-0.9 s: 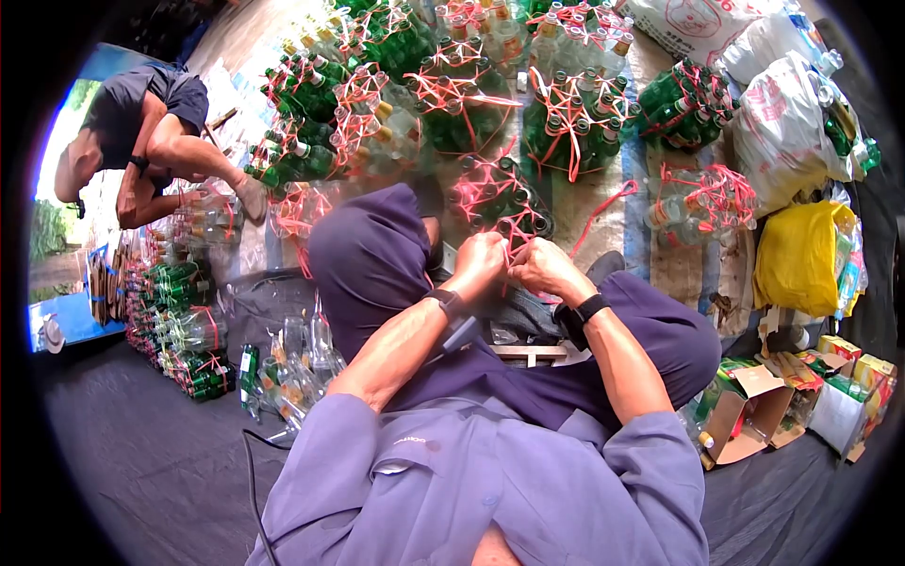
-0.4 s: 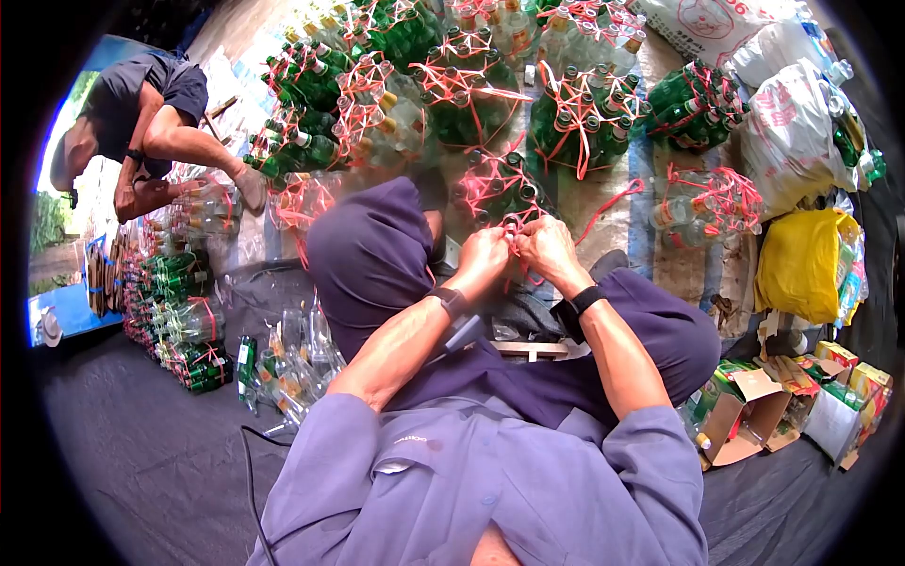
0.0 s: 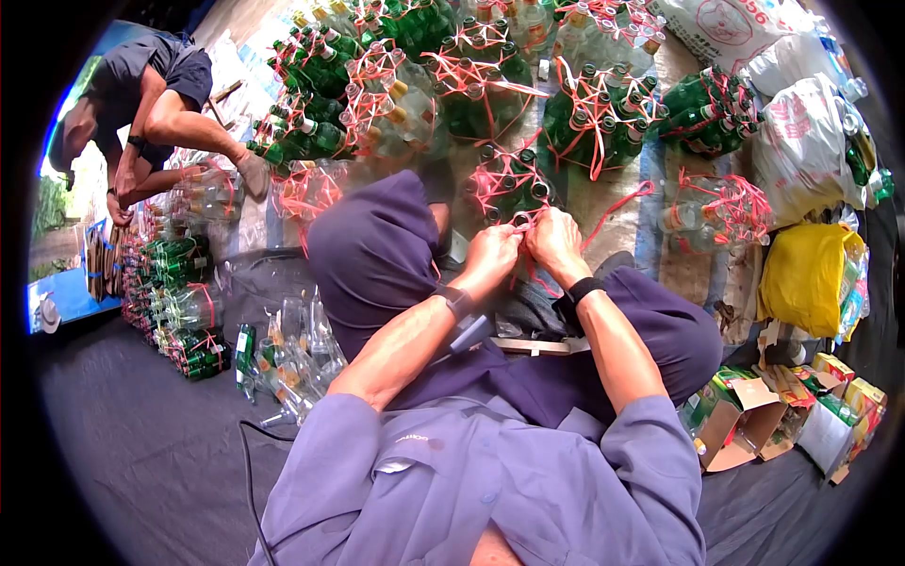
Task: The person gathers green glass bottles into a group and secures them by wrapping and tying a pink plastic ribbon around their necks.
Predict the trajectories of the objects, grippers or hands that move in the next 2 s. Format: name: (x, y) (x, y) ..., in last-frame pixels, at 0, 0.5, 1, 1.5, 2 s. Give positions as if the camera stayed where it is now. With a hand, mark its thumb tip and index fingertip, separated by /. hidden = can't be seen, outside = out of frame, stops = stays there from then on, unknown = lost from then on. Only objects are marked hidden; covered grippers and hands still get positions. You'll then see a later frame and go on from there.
right hand: (531, 223)/(536, 226) (528, 226)/(535, 226) (521, 226)/(527, 226) (526, 224)/(532, 223) (526, 237)/(525, 245)

